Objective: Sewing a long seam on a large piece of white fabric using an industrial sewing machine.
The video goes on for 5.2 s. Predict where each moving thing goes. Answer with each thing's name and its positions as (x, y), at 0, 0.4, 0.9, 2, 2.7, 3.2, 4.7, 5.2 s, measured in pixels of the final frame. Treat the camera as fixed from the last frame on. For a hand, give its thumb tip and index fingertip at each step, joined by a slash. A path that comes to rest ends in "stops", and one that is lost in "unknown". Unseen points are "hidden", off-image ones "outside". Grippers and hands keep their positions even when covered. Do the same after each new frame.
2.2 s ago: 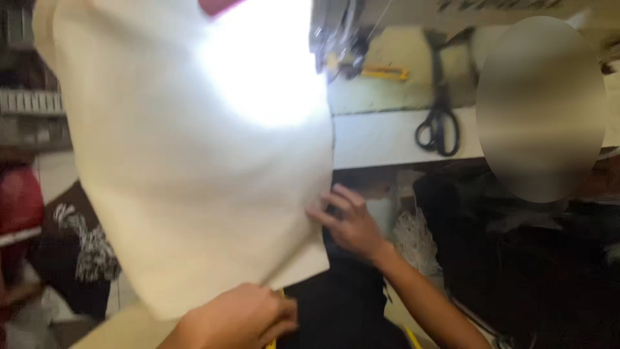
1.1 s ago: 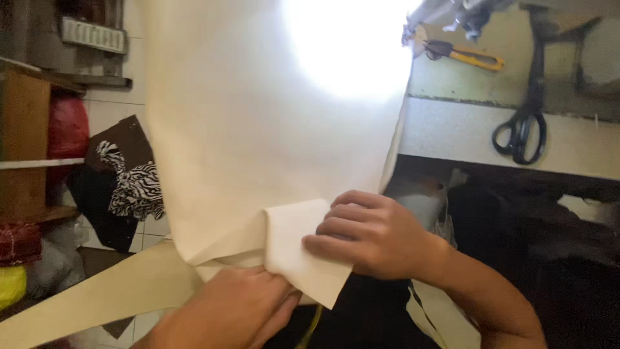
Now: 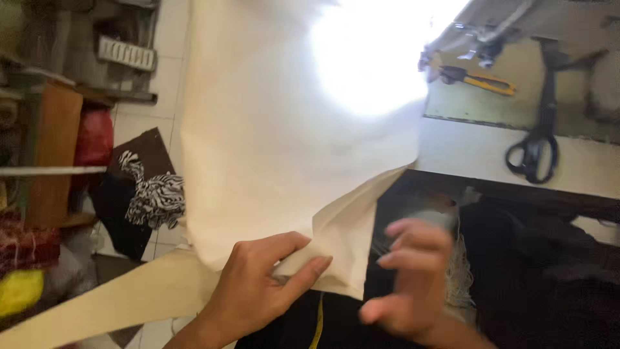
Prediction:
large white fabric piece: (295, 126) (323, 114) (339, 109) (337, 108) (338, 104) (316, 92) (300, 102) (300, 103)
yellow thread snips: (478, 81) (478, 81) (478, 81) (478, 81) (478, 81) hidden (404, 242) (455, 171)
left hand: (325, 262)/(312, 259) (361, 258)/(353, 214) (406, 265)/(381, 241) (394, 237)/(390, 231) (391, 236)/(381, 234) (392, 236)/(381, 234) (386, 239)/(377, 239) (383, 241)/(375, 236)
right hand: (361, 314)/(380, 253) (357, 269)/(372, 255) (393, 268)/(392, 263) (399, 263)/(400, 261) (459, 212)/(445, 222) (457, 126)/(457, 126) (391, 246)/(413, 242) (434, 195)/(445, 176)

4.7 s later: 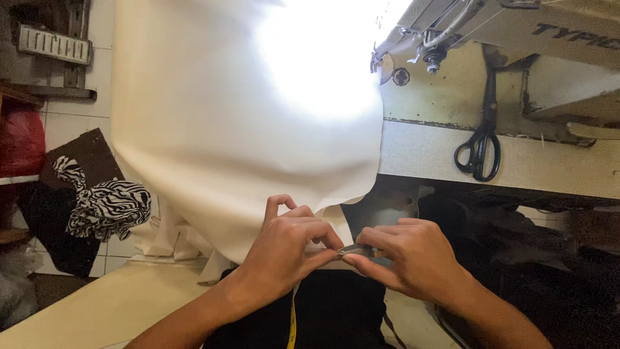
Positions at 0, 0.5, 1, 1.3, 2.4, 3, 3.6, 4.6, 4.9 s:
large white fabric piece: (247, 111) (247, 113) (255, 122) (241, 138) (217, 158) (239, 146) (254, 142) (251, 117) (255, 101)
yellow thread snips: (362, 252) (410, 175) (450, 109) stops
left hand: (343, 254)/(334, 255) (340, 256)/(332, 252) (329, 280)/(324, 281) (281, 317)/(285, 315) (289, 321)/(252, 334) (297, 318)/(253, 337) (262, 179)/(247, 139) (335, 168)/(358, 134) (340, 150)/(362, 114)
right hand: (348, 259)/(370, 253) (389, 205)/(400, 185) (362, 202)/(353, 169) (296, 277)/(299, 256) (283, 305)/(287, 299) (351, 152)/(347, 154) (376, 170)/(363, 166) (371, 169)/(360, 162) (371, 149)/(364, 142)

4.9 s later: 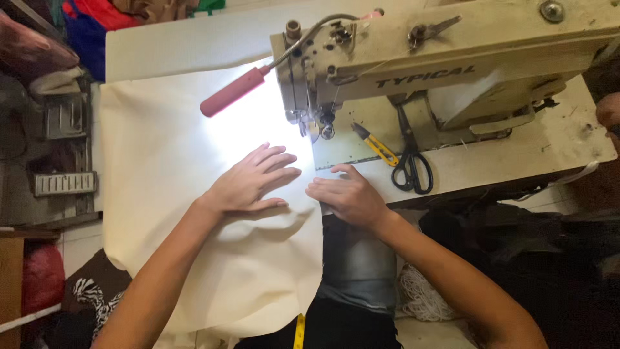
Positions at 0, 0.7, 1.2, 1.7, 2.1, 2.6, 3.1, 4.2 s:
large white fabric piece: (208, 189) (206, 165) (205, 166) (209, 159) (208, 159) (210, 157) (209, 149) (191, 107)
left hand: (289, 205)/(300, 171) (282, 159)/(291, 127) (282, 159)/(289, 126) (244, 156)/(234, 124) (237, 156)/(229, 126) (245, 171)/(255, 146) (246, 170)/(256, 145) (246, 140)/(241, 116)
right hand: (316, 196)/(306, 193) (306, 153)/(297, 149) (315, 192)/(304, 187) (317, 200)/(306, 196) (317, 201)/(311, 198) (319, 204)/(312, 199) (317, 191)/(311, 190) (307, 163)/(300, 161)

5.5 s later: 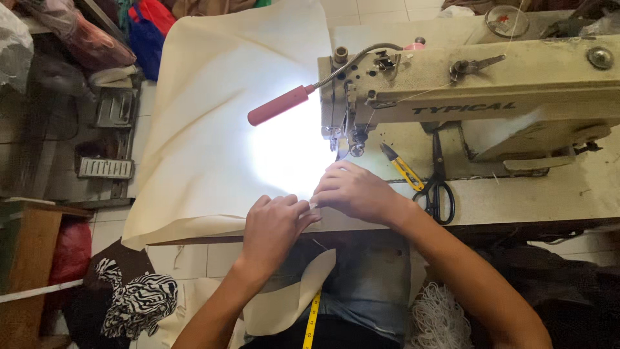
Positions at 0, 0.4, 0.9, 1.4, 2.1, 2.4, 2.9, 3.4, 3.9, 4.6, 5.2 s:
large white fabric piece: (234, 116) (237, 118) (243, 122) (242, 121) (233, 103) (232, 101) (231, 108) (233, 108) (234, 104) (233, 106) (231, 108)
left hand: (314, 216)/(307, 213) (322, 222)/(306, 210) (319, 227)/(321, 219) (318, 231)/(330, 219) (314, 187)/(322, 182) (315, 195)/(317, 180) (321, 179)/(318, 177) (322, 175)/(318, 176) (328, 195)/(329, 185) (323, 178)/(328, 169) (294, 179)/(288, 173)
right hand: (316, 205)/(315, 205) (320, 209)/(317, 208) (341, 219)/(330, 218) (342, 220)/(331, 218) (339, 182)/(331, 182) (327, 187)/(324, 184) (334, 193)/(336, 191) (336, 193)/(335, 189) (339, 194)/(334, 188) (338, 177)/(334, 172) (334, 167)/(333, 164)

